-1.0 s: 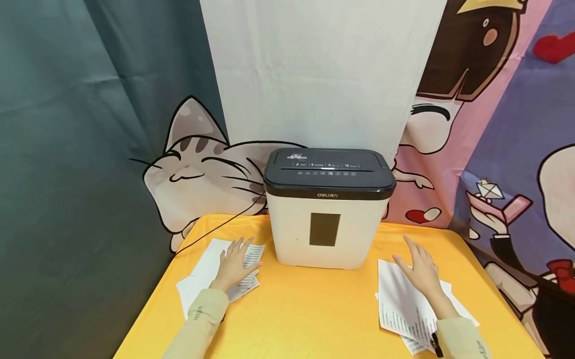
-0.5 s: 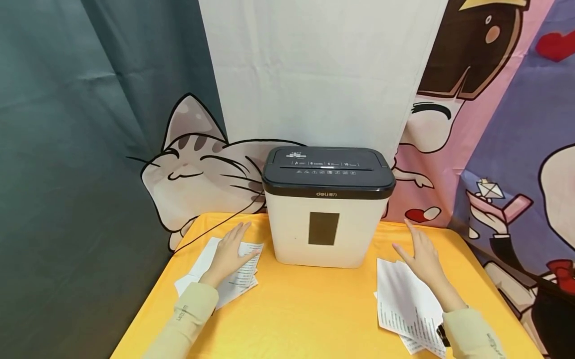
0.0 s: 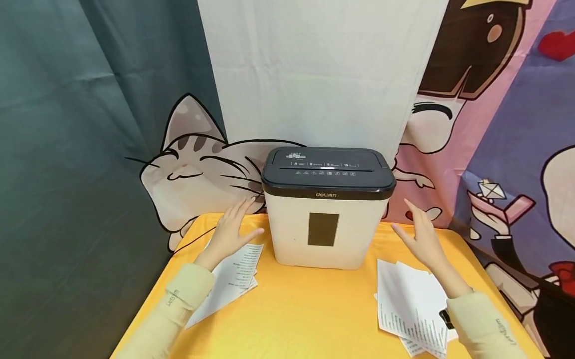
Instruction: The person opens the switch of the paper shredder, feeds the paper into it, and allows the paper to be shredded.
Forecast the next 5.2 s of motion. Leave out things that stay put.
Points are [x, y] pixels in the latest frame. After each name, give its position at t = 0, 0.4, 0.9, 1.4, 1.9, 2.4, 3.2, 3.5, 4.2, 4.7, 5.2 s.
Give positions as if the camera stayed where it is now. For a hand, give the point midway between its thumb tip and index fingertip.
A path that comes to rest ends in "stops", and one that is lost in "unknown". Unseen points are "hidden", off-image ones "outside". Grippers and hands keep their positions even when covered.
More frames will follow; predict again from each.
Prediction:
left hand: [256, 215] [263, 193] [282, 180] [298, 175] [308, 159] stops
right hand: [399, 213] [394, 201] [376, 187] [358, 168] [349, 161] [348, 165] stops

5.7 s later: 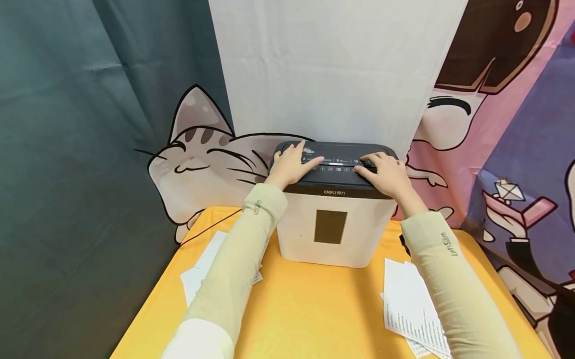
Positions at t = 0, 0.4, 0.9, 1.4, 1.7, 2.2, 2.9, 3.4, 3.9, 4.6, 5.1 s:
left hand: [314, 148] [313, 145] [302, 143] [308, 160] [302, 177] [298, 202] [296, 249] [278, 265] [254, 268] [217, 259] [218, 248]
right hand: [360, 162] [369, 161] [372, 160] [378, 168] [378, 176] [373, 198] [361, 229] [346, 249] [329, 265] [284, 279] [270, 274]

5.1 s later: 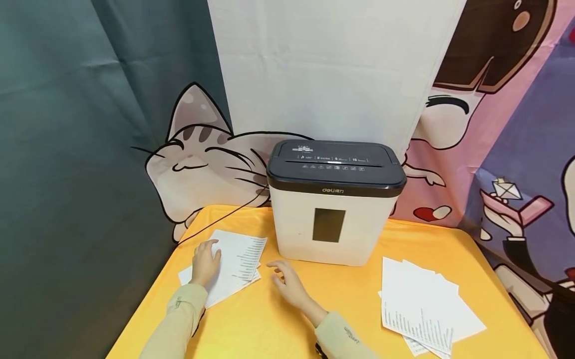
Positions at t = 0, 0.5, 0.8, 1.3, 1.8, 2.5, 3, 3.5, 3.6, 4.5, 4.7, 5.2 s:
white printed paper sheet: [230, 256] [230, 256] [230, 256] [231, 257] [240, 261] [245, 265] [246, 264] [251, 261] [254, 259] [286, 241] [289, 236] [302, 229]
left hand: [217, 247] [211, 251] [214, 258] [218, 262] [223, 265] [221, 258] [220, 259] [227, 266] [230, 264] [252, 244] [255, 239] [262, 237]
right hand: [268, 272] [264, 272] [261, 274] [255, 276] [260, 275] [264, 278] [269, 275] [281, 275] [285, 275] [321, 252] [327, 249] [347, 239]

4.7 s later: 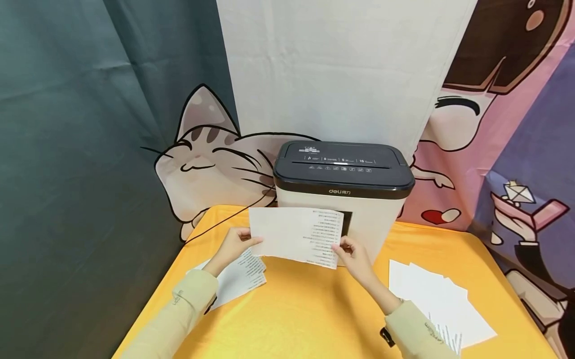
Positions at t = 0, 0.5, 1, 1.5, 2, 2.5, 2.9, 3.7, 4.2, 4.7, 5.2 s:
white printed paper sheet: [296, 236] [310, 229] [319, 216] [327, 202] [338, 175] [346, 157] [347, 147] [344, 155] [344, 153] [344, 147] [343, 148]
left hand: [261, 239] [268, 237] [272, 222] [274, 205] [282, 181] [287, 159] [293, 147] [294, 151] [296, 155] [300, 142] [300, 146]
right hand: [333, 250] [353, 240] [367, 227] [377, 214] [392, 188] [400, 165] [400, 152] [393, 160] [390, 156] [388, 156] [392, 149]

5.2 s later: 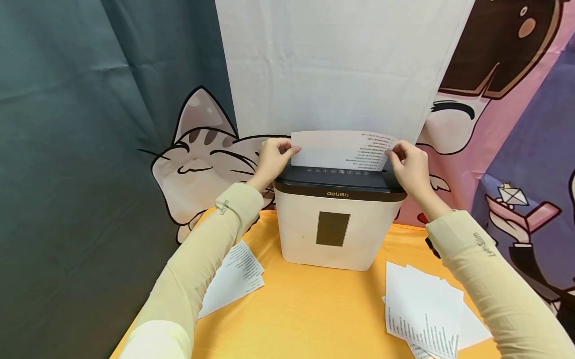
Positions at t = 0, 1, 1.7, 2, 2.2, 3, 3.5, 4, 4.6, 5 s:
left hand: [298, 149] [298, 156] [299, 160] [298, 160] [297, 162] [281, 174] [263, 188] [257, 216] [259, 244] [253, 253]
right hand: [390, 152] [384, 162] [378, 165] [379, 166] [380, 166] [381, 179] [368, 194] [355, 221] [339, 251] [322, 265]

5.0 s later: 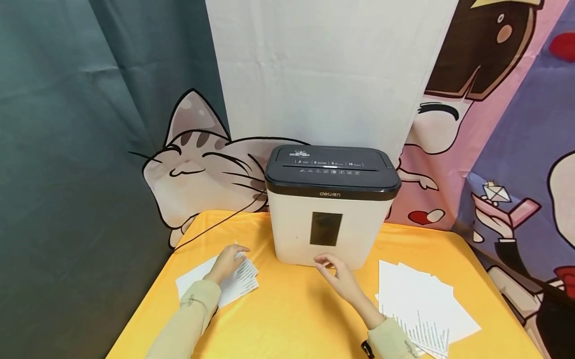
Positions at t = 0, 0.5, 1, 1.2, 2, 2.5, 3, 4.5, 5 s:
white printed paper sheet: [226, 284] [215, 273] [212, 279] [214, 280] [231, 297] [230, 286] [235, 289] [257, 278] [275, 279]
white printed paper sheet: [248, 285] [248, 285] [242, 288] [244, 288] [235, 304] [238, 319] stops
left hand: [247, 255] [250, 268] [245, 272] [245, 270] [229, 260] [218, 254] [211, 262] [223, 256] [240, 260]
right hand: [316, 264] [303, 281] [303, 286] [302, 286] [302, 287] [302, 289] [309, 289] [300, 280] [302, 281]

